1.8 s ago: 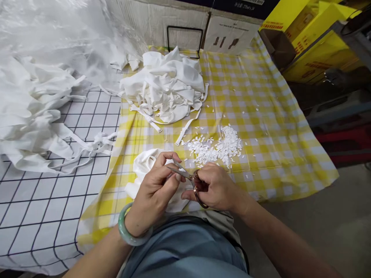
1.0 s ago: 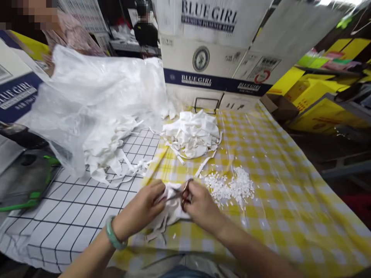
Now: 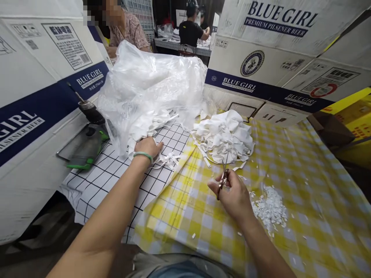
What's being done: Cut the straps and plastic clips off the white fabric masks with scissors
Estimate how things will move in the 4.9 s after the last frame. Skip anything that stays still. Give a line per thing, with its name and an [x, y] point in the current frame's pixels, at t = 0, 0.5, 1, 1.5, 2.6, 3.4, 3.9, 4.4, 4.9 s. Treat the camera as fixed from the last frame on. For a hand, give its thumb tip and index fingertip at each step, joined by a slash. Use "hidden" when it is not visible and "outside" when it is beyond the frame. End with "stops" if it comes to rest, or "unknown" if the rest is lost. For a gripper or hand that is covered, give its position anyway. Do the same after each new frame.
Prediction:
scissors with copper handles: [224, 176] [204, 165] [201, 184] [230, 222] [233, 225] [261, 195] [262, 97] [242, 137] [214, 188]
white fabric mask with straps: [145, 133] [175, 175] [180, 174] [193, 183] [200, 183] [225, 185] [186, 116] [198, 194] [195, 191]
left hand: [166, 135]/[165, 137] [188, 175]/[186, 179] [200, 187]/[204, 203] [220, 203]/[223, 217] [225, 210]/[230, 224] [215, 166]/[213, 184] unknown
right hand: [209, 182]/[221, 180] [191, 175]/[200, 169] [186, 196]/[189, 189] [218, 231]/[234, 227] [220, 232]/[239, 240] [232, 208]/[242, 193] [229, 114]/[232, 118] [218, 149]/[226, 149] [202, 198]/[211, 190]

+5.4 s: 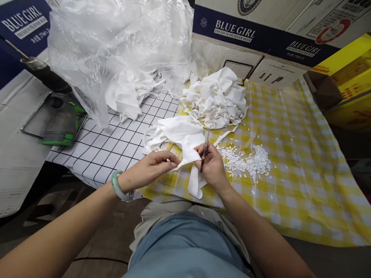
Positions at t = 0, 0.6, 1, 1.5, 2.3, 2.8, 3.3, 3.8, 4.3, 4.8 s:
scissors with copper handles: [205, 151] [211, 148] [203, 156] [215, 172] [215, 173] [228, 178] [206, 188] [305, 10] [171, 124] [185, 129]
white fabric mask with straps: [187, 145] [190, 143] [190, 140] [194, 143] [196, 142] [201, 145] [194, 161] [236, 58] hidden hidden
white fabric mask with straps: [153, 139] [153, 139] [153, 139] [153, 139] [153, 139] [153, 139] [153, 139] [153, 139] [157, 134] [161, 131]
left hand: [178, 163]/[180, 166] [197, 162]/[196, 172] [198, 152]/[203, 162] [206, 156]/[208, 169] [208, 162]/[214, 171] [224, 164]/[226, 174] [189, 154]/[190, 154] [198, 45]/[199, 45] [160, 122]/[157, 127] [168, 137]/[174, 149]
right hand: [191, 160]/[200, 153] [198, 156]/[207, 150] [191, 164]/[200, 159] [202, 182]/[218, 181] [204, 181]/[220, 182] [218, 180]/[234, 190] [212, 189]/[212, 186] [272, 36]/[285, 30] [168, 134]/[168, 126] [176, 139]/[183, 132]

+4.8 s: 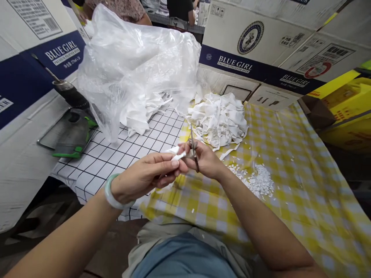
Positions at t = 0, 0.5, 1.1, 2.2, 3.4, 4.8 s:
scissors with copper handles: [193, 150] [210, 151] [193, 177] [227, 201] [261, 195] [195, 167]
white fabric mask with straps: [176, 155] [197, 172] [187, 175] [189, 179] [203, 178] [189, 193]
left hand: [179, 158]/[182, 169] [191, 174]/[190, 181] [181, 189]/[182, 199] [218, 186]/[221, 198] [247, 202]/[244, 205] [163, 198]/[165, 201]
right hand: [184, 159]/[190, 152] [197, 165]/[202, 158] [191, 188]/[188, 181] [214, 208]/[231, 210] [246, 192]/[256, 199] [189, 173]/[189, 169]

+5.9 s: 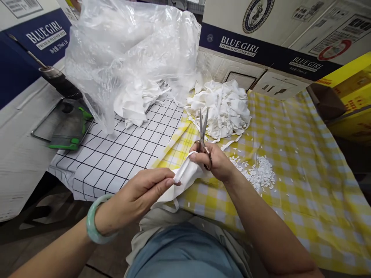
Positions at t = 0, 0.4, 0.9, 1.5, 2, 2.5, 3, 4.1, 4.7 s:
scissors with copper handles: [202, 142] [213, 164] [219, 184] [221, 185] [248, 191] [202, 163] [232, 108] [212, 160] [227, 172]
white fabric mask with straps: [183, 176] [197, 169] [197, 168] [200, 166] [215, 167] [195, 159] [228, 111] hidden hidden
white fabric mask with straps: hidden hidden hidden hidden hidden hidden hidden [129, 132] [182, 168]
bunch of white fabric masks: [134, 102] [134, 102] [134, 102] [134, 102] [134, 102] [134, 102] [134, 102] [99, 150] [115, 150]
left hand: [174, 178]/[179, 187] [194, 158]/[199, 168] [212, 169]/[213, 181] [214, 171]/[220, 180] [238, 175]/[239, 185] [190, 160]/[205, 150] [235, 110]/[235, 103] [117, 144]/[123, 139] [178, 182]/[189, 178]
right hand: [187, 157]/[191, 157] [196, 168]/[203, 170] [208, 193]/[225, 194] [209, 192]/[226, 196] [239, 190]/[249, 205] [203, 164]/[205, 163] [231, 112]/[226, 119] [203, 164]/[209, 166] [215, 174]/[221, 170]

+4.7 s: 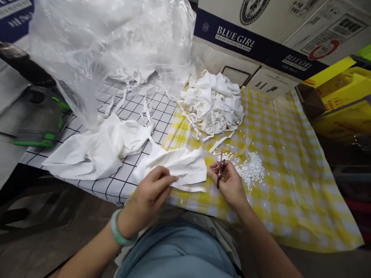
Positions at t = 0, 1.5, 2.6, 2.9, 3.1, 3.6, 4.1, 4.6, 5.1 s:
scissors with copper handles: [220, 168] [162, 166] [219, 182] [224, 186] [224, 186] [224, 185] [232, 173] [215, 163] [224, 183]
white fabric mask with straps: [176, 166] [172, 162] [183, 163] [193, 165] [195, 164] [195, 165] [203, 165] [206, 179] [197, 163]
left hand: [171, 180]/[182, 176] [139, 180]/[138, 183] [213, 167]/[214, 176] [223, 172]/[223, 180] [224, 172]/[222, 181] [222, 175]/[225, 181] [219, 166]/[223, 174] [213, 164]/[219, 173] [222, 169]/[225, 178]
right hand: [209, 171]/[215, 167] [159, 174]/[163, 162] [211, 190]/[222, 185] [214, 194]/[228, 194] [214, 193]/[229, 195] [213, 192]/[228, 195] [217, 175]/[226, 172] [205, 168]/[208, 165] [214, 192]/[228, 191]

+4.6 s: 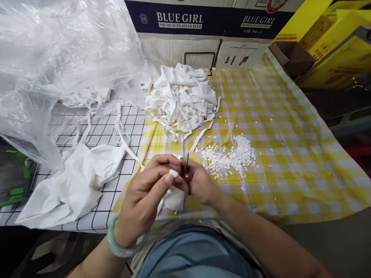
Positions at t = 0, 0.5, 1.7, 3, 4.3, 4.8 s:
scissors with copper handles: [185, 168] [207, 182] [213, 181] [164, 159] [199, 184] [201, 182]
white fabric mask with straps: [171, 193] [161, 176] [171, 173] [160, 197] [155, 178] [158, 177]
left hand: [173, 175]/[182, 182] [193, 173]/[200, 181] [203, 172]/[211, 178] [133, 170]/[133, 178] [185, 175]/[191, 185] [191, 172]/[195, 184]
right hand: [170, 180]/[179, 171] [196, 197]/[213, 190] [203, 188]/[220, 192] [149, 172]/[160, 164] [186, 200]/[206, 193] [189, 193]/[209, 194]

